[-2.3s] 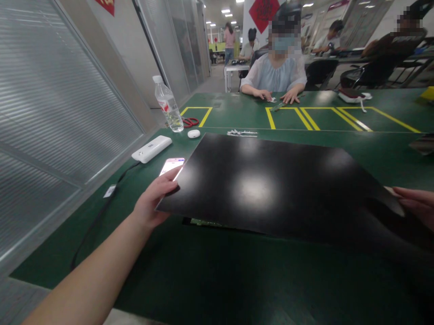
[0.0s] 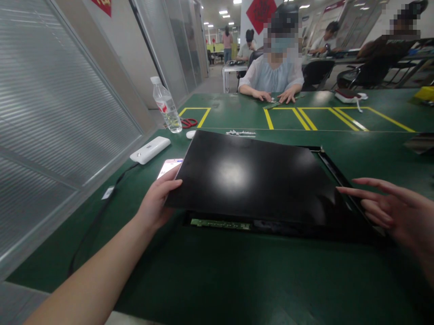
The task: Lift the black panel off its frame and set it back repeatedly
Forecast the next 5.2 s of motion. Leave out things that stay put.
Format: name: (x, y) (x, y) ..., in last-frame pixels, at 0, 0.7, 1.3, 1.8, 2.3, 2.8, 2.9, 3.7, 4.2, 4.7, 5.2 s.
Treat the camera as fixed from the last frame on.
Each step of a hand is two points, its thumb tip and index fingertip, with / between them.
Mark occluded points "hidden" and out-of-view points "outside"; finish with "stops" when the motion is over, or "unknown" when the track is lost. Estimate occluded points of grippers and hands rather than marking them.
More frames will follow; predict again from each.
black glossy flat panel: (258, 175) (270, 181) stops
left hand: (187, 180)/(194, 164) (203, 190)/(209, 172) (205, 191)/(209, 176) (205, 188)/(204, 173) (205, 190)/(206, 172) (205, 191)/(207, 172) (206, 191)/(208, 172) (207, 193)/(208, 175) stops
right hand: (370, 182)/(355, 183) (372, 183)/(366, 186) (358, 189)/(356, 189) (355, 190)/(352, 191) (353, 191)/(350, 193) (350, 193)/(350, 194) (350, 194)/(351, 194) (347, 195)/(349, 196) (346, 196)/(348, 197) (346, 197)/(348, 197) (351, 195)/(350, 195)

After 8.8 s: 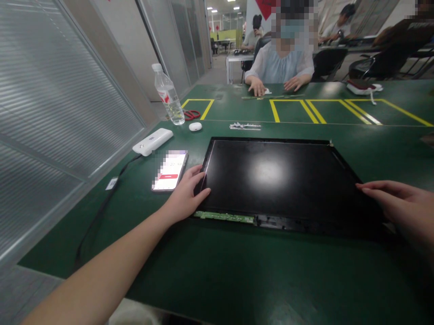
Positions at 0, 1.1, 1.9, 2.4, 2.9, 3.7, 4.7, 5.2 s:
left hand: (209, 188)/(211, 174) (208, 206)/(217, 191) (208, 205)/(216, 188) (206, 189)/(206, 175) (198, 188)/(209, 175) (203, 180)/(200, 166) (201, 174)/(211, 166) (211, 188)/(212, 166)
right hand: (361, 189)/(361, 191) (363, 189)/(362, 188) (359, 191)/(359, 190) (373, 188)/(374, 190) (360, 191)/(359, 192) (363, 191)/(361, 192) (361, 192)/(360, 192) (356, 194)/(354, 192)

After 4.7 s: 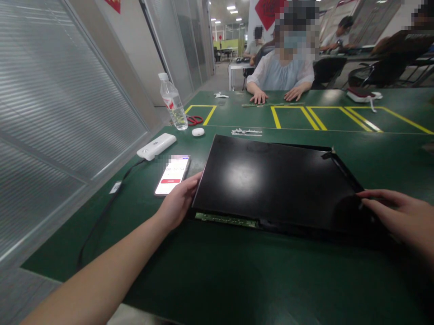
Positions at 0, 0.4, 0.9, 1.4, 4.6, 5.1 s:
left hand: (204, 180)/(214, 171) (213, 193)/(214, 171) (214, 195)/(216, 172) (215, 195)/(217, 175) (216, 228)/(229, 209) (217, 227)/(226, 213)

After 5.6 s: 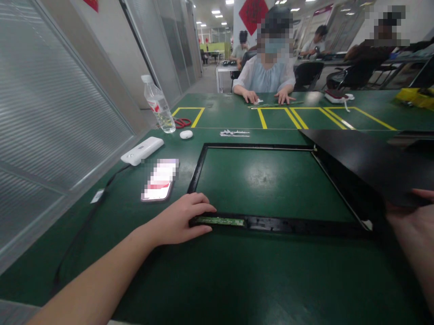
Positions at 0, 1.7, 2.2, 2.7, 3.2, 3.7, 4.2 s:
black glossy flat panel: hidden hidden (310, 182) (262, 179) (252, 175) (257, 177) (261, 177)
left hand: (208, 229)/(217, 215) (204, 199)/(208, 183) (190, 180)/(194, 171) (174, 173)/(168, 158) (171, 172)/(156, 160) (184, 177)/(174, 167) (188, 179)/(184, 163)

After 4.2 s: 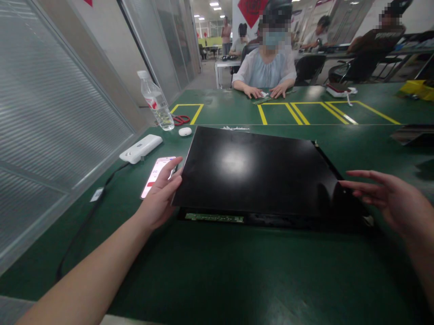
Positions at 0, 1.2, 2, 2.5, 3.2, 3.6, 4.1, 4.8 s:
left hand: (186, 177)/(182, 160) (196, 177)/(193, 158) (197, 183)/(196, 167) (198, 183)/(200, 172) (197, 183)/(200, 170) (198, 185)/(200, 173) (198, 189)/(201, 177) (198, 191)/(200, 178)
right hand: (366, 179)/(350, 177) (357, 178)/(347, 180) (348, 179)/(342, 182) (346, 182)/(343, 186) (344, 184)/(342, 188) (341, 184)/(341, 188) stops

